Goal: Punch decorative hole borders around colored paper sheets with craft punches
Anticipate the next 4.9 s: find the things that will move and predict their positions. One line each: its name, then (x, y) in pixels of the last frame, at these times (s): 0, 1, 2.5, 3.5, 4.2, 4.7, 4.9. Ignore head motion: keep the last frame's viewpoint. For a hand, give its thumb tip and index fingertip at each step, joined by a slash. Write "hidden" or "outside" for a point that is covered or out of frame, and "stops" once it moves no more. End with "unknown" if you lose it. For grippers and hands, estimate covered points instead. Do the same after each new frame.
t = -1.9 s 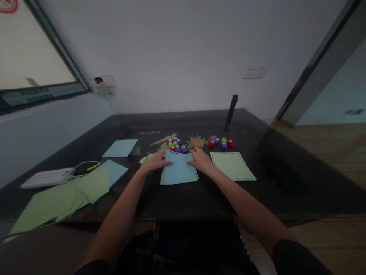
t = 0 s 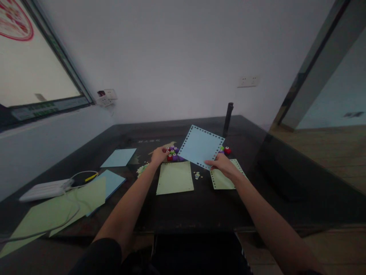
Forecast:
left hand: (170, 153)/(167, 152) (195, 163)/(195, 160) (196, 166)/(195, 163) stops

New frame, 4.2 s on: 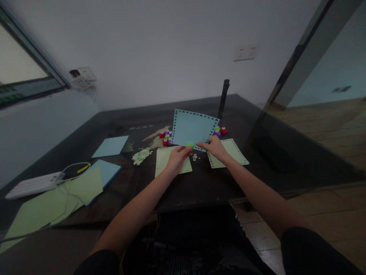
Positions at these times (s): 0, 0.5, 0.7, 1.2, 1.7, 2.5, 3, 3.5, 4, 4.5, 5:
blue paper sheet with punched border: (193, 129) (193, 130) (194, 130) (193, 130) (193, 130) (196, 130) (202, 127) (203, 124) (205, 121) (208, 118) (213, 118)
green craft punch: (190, 145) (189, 145) (190, 145) (189, 145) (189, 145) (191, 148) (193, 153) (192, 153) (193, 150) (195, 150) (200, 139)
left hand: (191, 147)/(191, 146) (191, 147)/(191, 145) (192, 147)/(191, 145) (191, 146)/(191, 145) (191, 147)/(191, 145) (194, 148)/(194, 147) (195, 159)/(197, 148) (192, 158)/(197, 149) (194, 148)/(194, 145) (198, 150)/(197, 147) (202, 141)/(203, 135)
right hand: (197, 144)/(198, 143) (196, 144)/(197, 143) (196, 144)/(197, 142) (196, 144)/(196, 143) (196, 144)/(197, 144) (200, 142)/(200, 138) (203, 138)/(203, 132) (205, 136)/(205, 132) (208, 133)/(207, 131) (212, 128)/(212, 126) (217, 127)/(216, 125)

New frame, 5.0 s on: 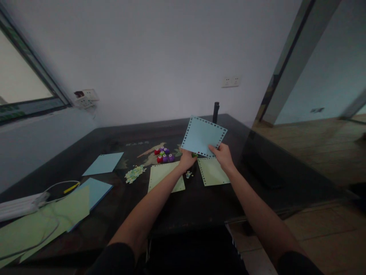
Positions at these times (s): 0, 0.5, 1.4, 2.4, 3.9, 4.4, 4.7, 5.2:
blue paper sheet with punched border: (204, 137) (203, 136) (201, 145) (218, 169) stops
green paper sheet with punched border: (165, 177) (165, 177) (165, 177) (165, 177) (166, 177) (165, 173) (166, 164) (161, 150)
right hand: (208, 145)/(208, 143) (209, 145)/(208, 144) (213, 143)/(212, 142) (225, 162)/(223, 152) (178, 168)/(178, 160) (177, 166)/(178, 158) (178, 158)/(179, 156) (180, 148)/(179, 154)

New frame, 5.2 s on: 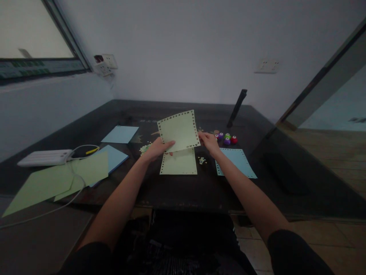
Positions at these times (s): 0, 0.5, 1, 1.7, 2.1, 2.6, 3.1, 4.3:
green paper sheet with punched border: (179, 131) (170, 126) (191, 126) (194, 133) (194, 134) (199, 137) stops
purple craft punch: (186, 140) (186, 140) (207, 148) (209, 151) stops
left hand: (174, 143)/(175, 138) (176, 141)/(176, 136) (194, 144)/(193, 139) (197, 151)/(195, 143) (198, 152)/(196, 143) (199, 154)/(197, 144) stops
right hand: (198, 133)/(196, 139) (185, 142)/(187, 140) (205, 152)/(204, 145) (208, 151)/(209, 148) (208, 151)/(209, 147) (208, 152)/(211, 151) stops

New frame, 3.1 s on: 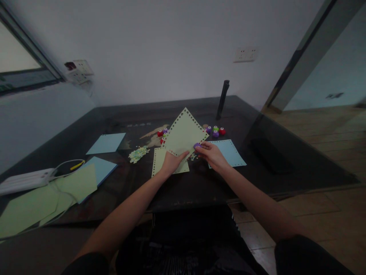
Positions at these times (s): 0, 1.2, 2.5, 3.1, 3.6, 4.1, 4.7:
green paper sheet with punched border: (185, 134) (185, 135) (186, 135) (185, 136) (184, 136) (180, 132) (179, 130)
left hand: (188, 152)/(185, 142) (189, 152)/(186, 141) (189, 153)/(186, 142) (189, 153)/(185, 142) (191, 154)/(192, 151) (185, 149)/(187, 151) (182, 149)/(183, 157)
right hand: (195, 148)/(198, 147) (195, 148)/(199, 148) (196, 148)/(199, 148) (196, 147)/(199, 147) (197, 147)/(200, 146) (196, 148)/(195, 145) (202, 138)/(196, 148)

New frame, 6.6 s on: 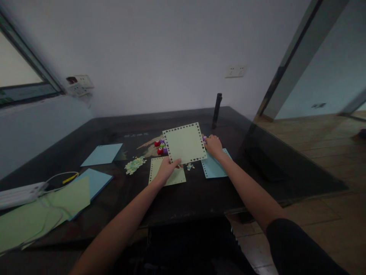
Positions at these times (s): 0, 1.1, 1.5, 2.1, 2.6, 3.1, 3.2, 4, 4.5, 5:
green paper sheet with punched border: (185, 144) (205, 146) (219, 159) (221, 163) (218, 164) stops
green paper sheet with punched border: (168, 171) (168, 171) (168, 171) (168, 171) (168, 171) (168, 171) (168, 171) (168, 171) (166, 170) (168, 155)
left hand: (181, 160)/(181, 162) (190, 157)/(187, 149) (206, 167)/(206, 161) (213, 178)/(213, 170) (210, 179)/(214, 174) (191, 164)/(193, 161) (174, 159)/(175, 158) (164, 166)/(162, 157) (162, 163)/(161, 157) (161, 153)/(162, 151)
right hand: (204, 143)/(205, 140) (214, 131)/(213, 131) (223, 146)/(223, 145) (224, 148)/(225, 147) (222, 152)/(220, 149) (213, 141)/(212, 141) (199, 143)/(199, 144) (177, 164)/(176, 155) (178, 161)/(175, 151) (183, 147)/(185, 141)

